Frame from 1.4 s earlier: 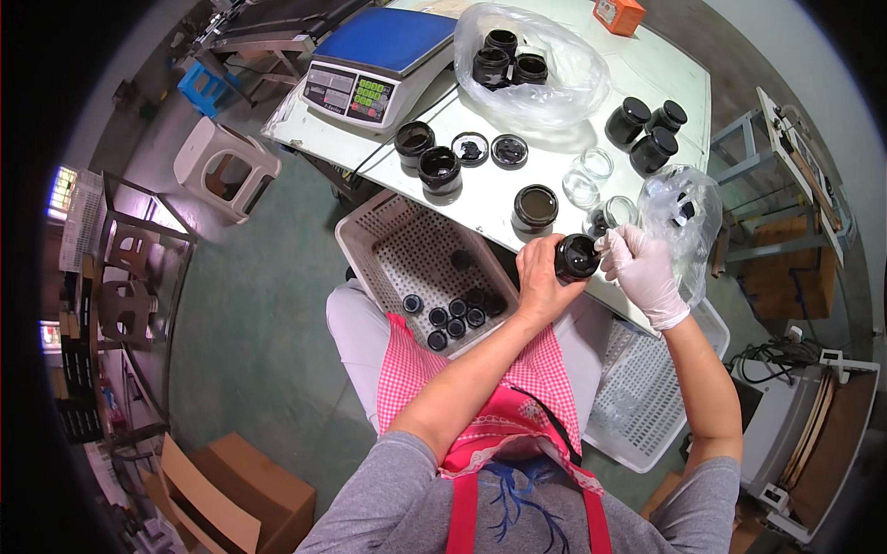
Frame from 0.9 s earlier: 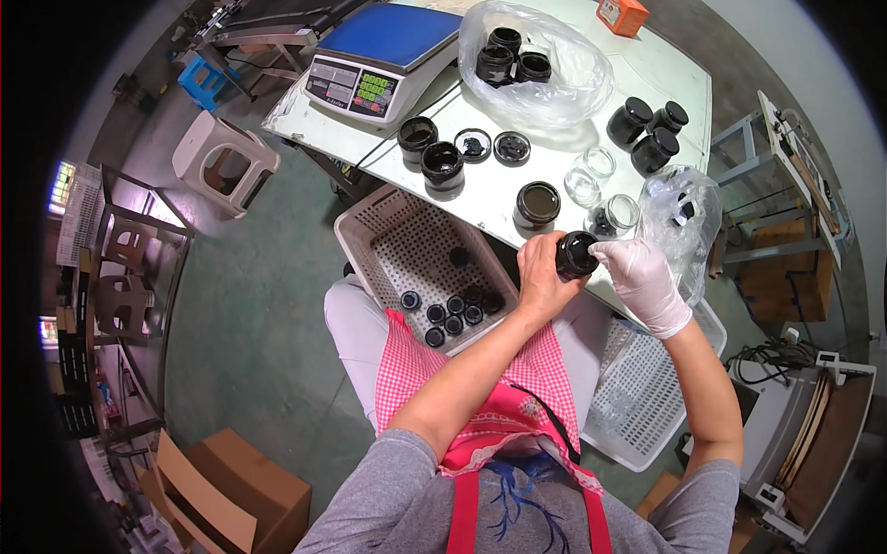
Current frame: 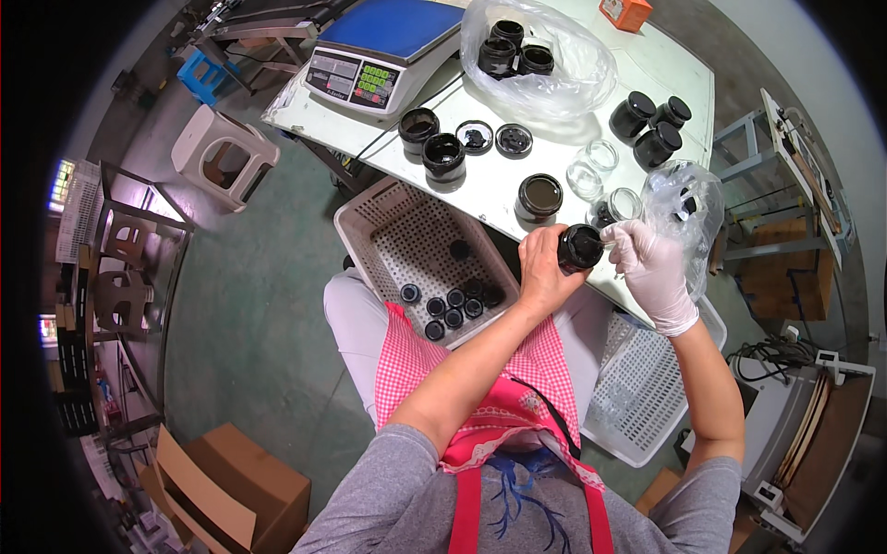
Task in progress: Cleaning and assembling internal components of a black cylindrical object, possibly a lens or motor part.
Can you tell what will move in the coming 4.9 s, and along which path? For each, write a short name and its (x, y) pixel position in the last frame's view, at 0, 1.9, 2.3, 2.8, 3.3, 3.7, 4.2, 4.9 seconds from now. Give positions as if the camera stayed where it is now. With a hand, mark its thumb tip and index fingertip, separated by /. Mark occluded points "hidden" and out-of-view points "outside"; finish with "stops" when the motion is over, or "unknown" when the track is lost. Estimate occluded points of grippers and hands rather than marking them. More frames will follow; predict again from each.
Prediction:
right hand: (615, 233)/(610, 236) (620, 245)/(618, 240) (612, 257)/(616, 253) (624, 221)/(618, 239) (611, 241)/(615, 242) (608, 238)/(602, 242) (619, 249)/(608, 239) (622, 247)/(609, 238)

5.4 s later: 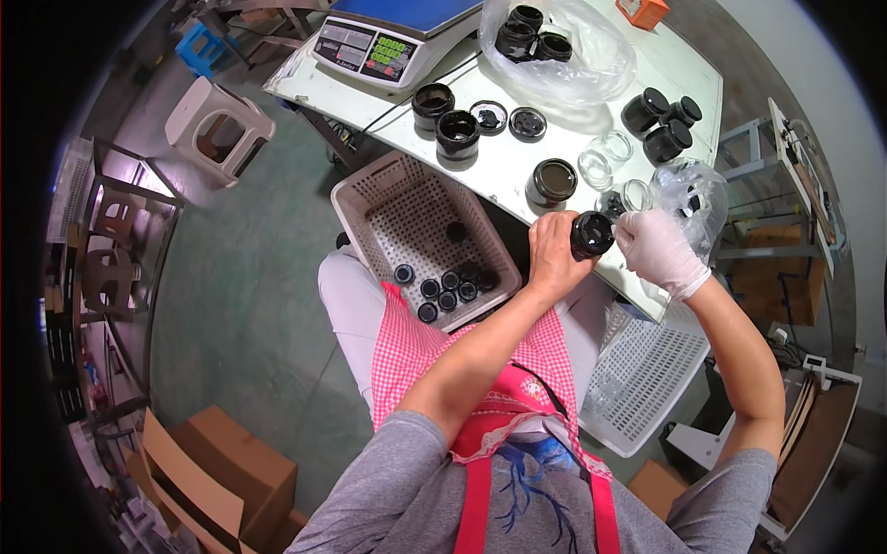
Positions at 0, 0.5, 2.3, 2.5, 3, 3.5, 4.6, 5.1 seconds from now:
right hand: (622, 229)/(626, 237) (626, 220)/(619, 238) (628, 244)/(631, 244) (623, 228)/(627, 232) (626, 218)/(620, 235) (639, 238)/(645, 238) (630, 221)/(625, 236) (637, 239)/(638, 242)

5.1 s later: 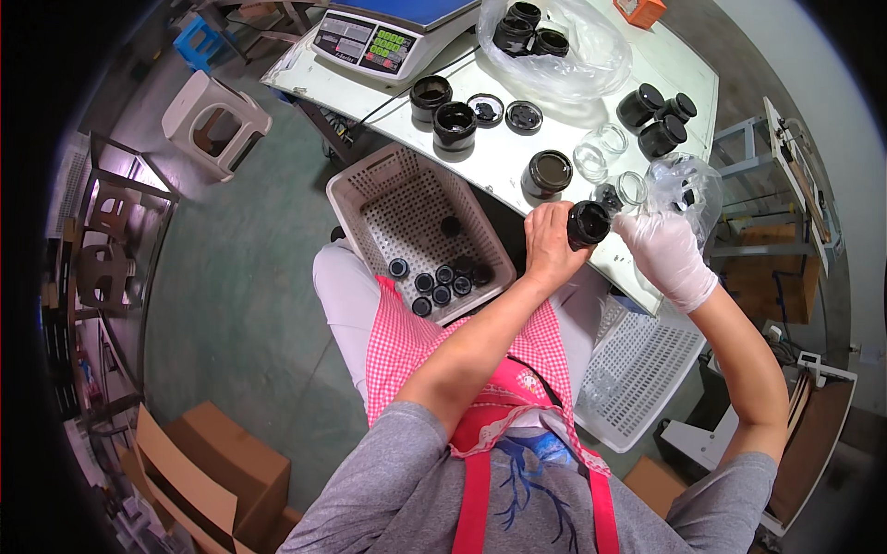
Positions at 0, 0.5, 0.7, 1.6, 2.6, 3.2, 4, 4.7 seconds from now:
right hand: (632, 230)/(634, 233) (624, 220)/(621, 234) (618, 214)/(611, 229) (620, 236)/(622, 237) (618, 212)/(611, 217) (617, 224)/(613, 218) (633, 226)/(624, 221) (616, 217)/(619, 232)

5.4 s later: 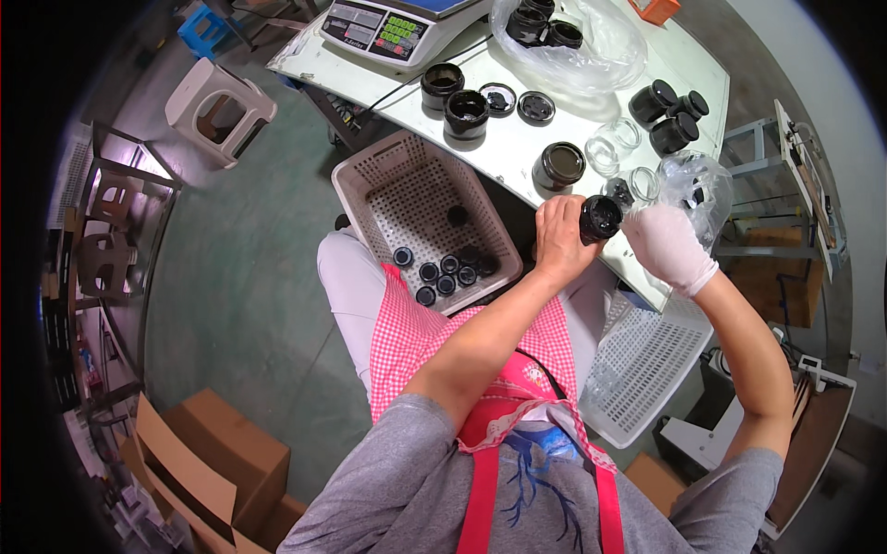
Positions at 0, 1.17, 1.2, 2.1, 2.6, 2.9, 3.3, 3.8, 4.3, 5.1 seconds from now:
right hand: (638, 229)/(637, 234) (639, 214)/(640, 230) (636, 212)/(640, 226) (637, 208)/(634, 211) (652, 209)/(644, 205) (645, 214)/(638, 211) (632, 223)/(634, 234) (647, 226)/(645, 224) (627, 213)/(627, 219) (631, 218)/(630, 218)

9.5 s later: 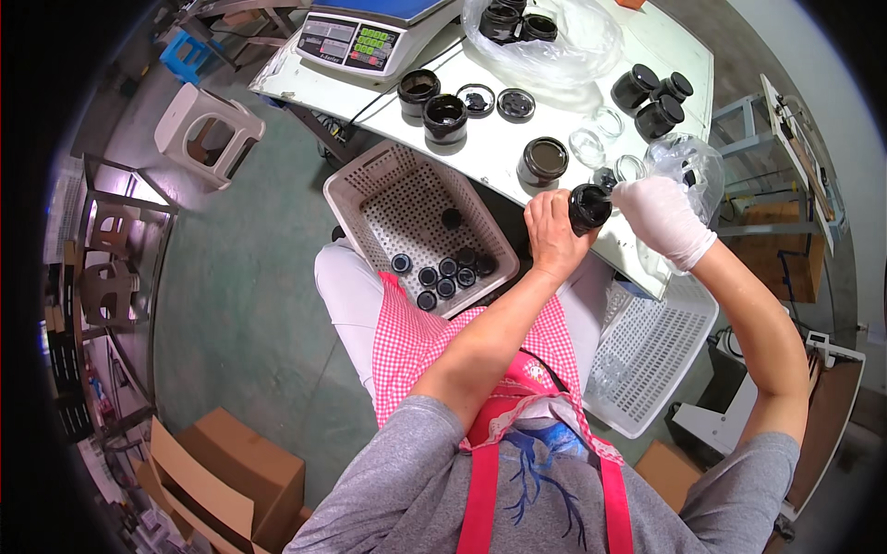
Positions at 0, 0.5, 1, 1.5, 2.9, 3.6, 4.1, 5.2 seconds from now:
open jar of black paste: (589, 208) (589, 208) (585, 204) (575, 208) (594, 184) (615, 144) (615, 138) (621, 143)
small metal spoon: (608, 198) (603, 195) (614, 207) (618, 201) (661, 195) (676, 169) (677, 168) (664, 172)
left hand: (597, 223)/(572, 193) (598, 222)/(572, 194) (598, 224)/(567, 189) (574, 234)/(563, 180) (592, 213)/(595, 156) (605, 171)/(622, 121) (597, 156)/(622, 116) (593, 144)/(633, 125)
right hand: (620, 197)/(626, 204) (612, 198)/(615, 201) (637, 210)/(635, 210) (640, 206)/(636, 207) (687, 207)/(676, 194) (698, 191)/(691, 176) (692, 189)/(692, 177) (683, 195)/(678, 183)

